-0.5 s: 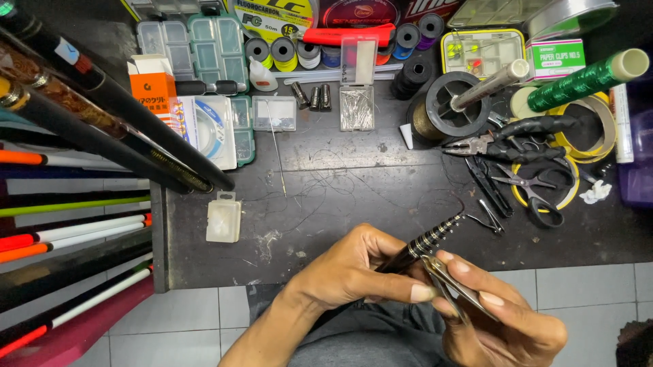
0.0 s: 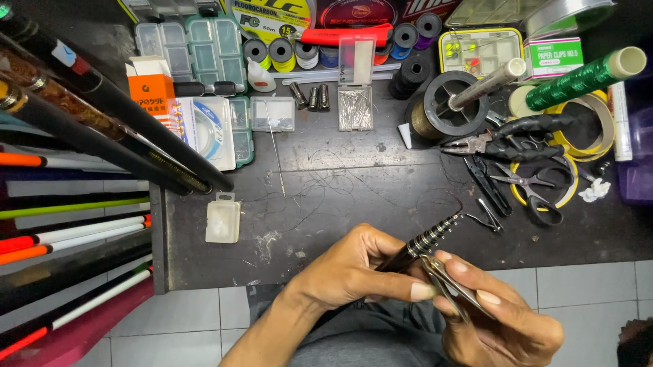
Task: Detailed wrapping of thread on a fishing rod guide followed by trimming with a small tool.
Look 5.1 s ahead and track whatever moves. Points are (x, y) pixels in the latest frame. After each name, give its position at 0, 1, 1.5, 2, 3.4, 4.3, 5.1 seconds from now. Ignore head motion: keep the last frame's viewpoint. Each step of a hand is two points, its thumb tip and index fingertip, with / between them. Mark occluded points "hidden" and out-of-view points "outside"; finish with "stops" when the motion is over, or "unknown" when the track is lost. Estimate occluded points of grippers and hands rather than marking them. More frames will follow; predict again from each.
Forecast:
large silver nail clipper: (451, 285) (453, 282) (452, 283) (472, 285) (457, 284) (470, 275) (489, 294)
left hand: (424, 294)/(432, 286) (425, 294)/(432, 289) (423, 295)/(430, 289) (428, 299)/(435, 291) (430, 297)/(436, 292) (421, 267)/(388, 278) (432, 280)/(439, 260)
right hand: (443, 308)/(491, 301) (435, 305)/(494, 298) (433, 304)/(493, 300) (461, 305)/(517, 297) (439, 302)/(497, 298) (426, 258)/(424, 258) (440, 270)/(440, 274)

